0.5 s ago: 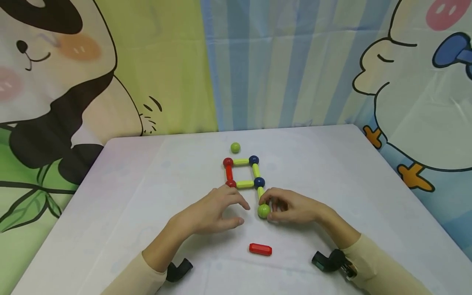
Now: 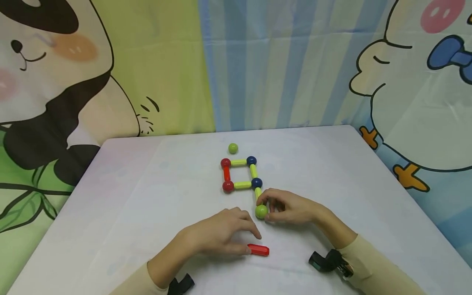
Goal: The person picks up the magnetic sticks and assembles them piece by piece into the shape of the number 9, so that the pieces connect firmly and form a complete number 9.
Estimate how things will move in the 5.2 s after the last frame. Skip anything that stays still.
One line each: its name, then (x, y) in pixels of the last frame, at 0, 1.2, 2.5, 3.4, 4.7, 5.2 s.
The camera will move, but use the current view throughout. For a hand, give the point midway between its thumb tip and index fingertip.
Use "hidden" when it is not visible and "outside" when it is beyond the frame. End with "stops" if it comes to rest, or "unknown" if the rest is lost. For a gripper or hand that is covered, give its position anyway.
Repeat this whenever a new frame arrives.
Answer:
red magnetic stick: (258, 250) (251, 241) (243, 215) (240, 212) stops
left hand: (252, 247) (252, 246) (245, 217) (233, 169) (237, 146) (234, 141)
right hand: (260, 213) (259, 214) (257, 216) (254, 213) (252, 215) (245, 213)

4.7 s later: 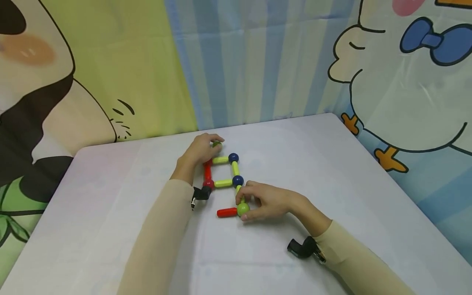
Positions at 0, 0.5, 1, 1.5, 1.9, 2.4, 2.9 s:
green magnetic ball: (216, 145) (214, 140) (213, 149) (208, 181) (203, 204) (208, 215) (204, 215)
left hand: (220, 144) (216, 139) (216, 150) (210, 182) (204, 206) (208, 217) (206, 215)
right hand: (238, 214) (231, 213) (231, 217) (231, 214) stops

